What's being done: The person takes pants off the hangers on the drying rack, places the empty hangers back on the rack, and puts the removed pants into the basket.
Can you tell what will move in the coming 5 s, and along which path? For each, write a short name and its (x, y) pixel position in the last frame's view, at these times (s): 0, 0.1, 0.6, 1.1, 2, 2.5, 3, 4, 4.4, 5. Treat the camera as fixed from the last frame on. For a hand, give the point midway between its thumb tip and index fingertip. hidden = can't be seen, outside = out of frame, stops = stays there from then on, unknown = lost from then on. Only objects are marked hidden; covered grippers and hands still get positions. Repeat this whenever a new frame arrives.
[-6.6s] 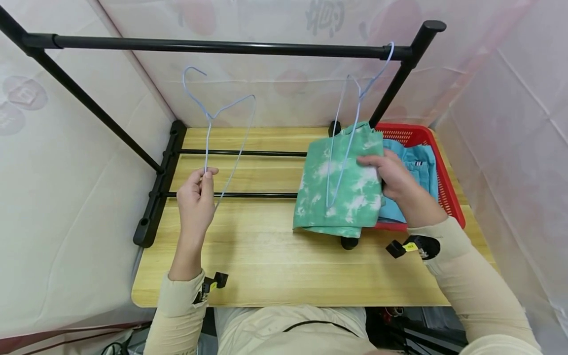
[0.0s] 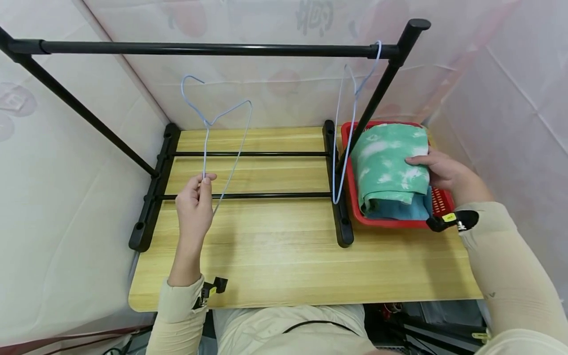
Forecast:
green tie-dye pants: hidden (392, 166) (401, 172) (399, 172) (396, 174) (391, 174) (390, 170) (403, 165) (403, 162) (409, 161)

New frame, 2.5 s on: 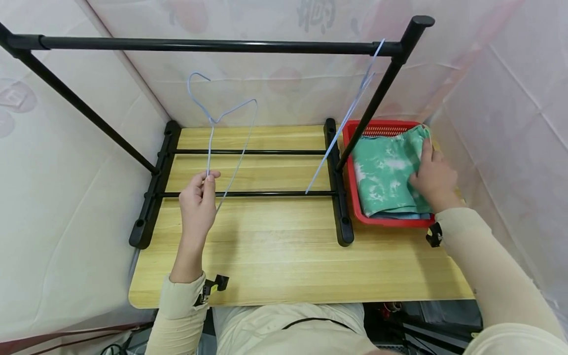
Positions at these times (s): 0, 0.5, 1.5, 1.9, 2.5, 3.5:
green tie-dye pants: (392, 174) (391, 170) (404, 164) (404, 162) (411, 160) (412, 158)
right hand: (429, 155) (395, 162) (375, 178) (389, 178) (373, 163) (380, 160)

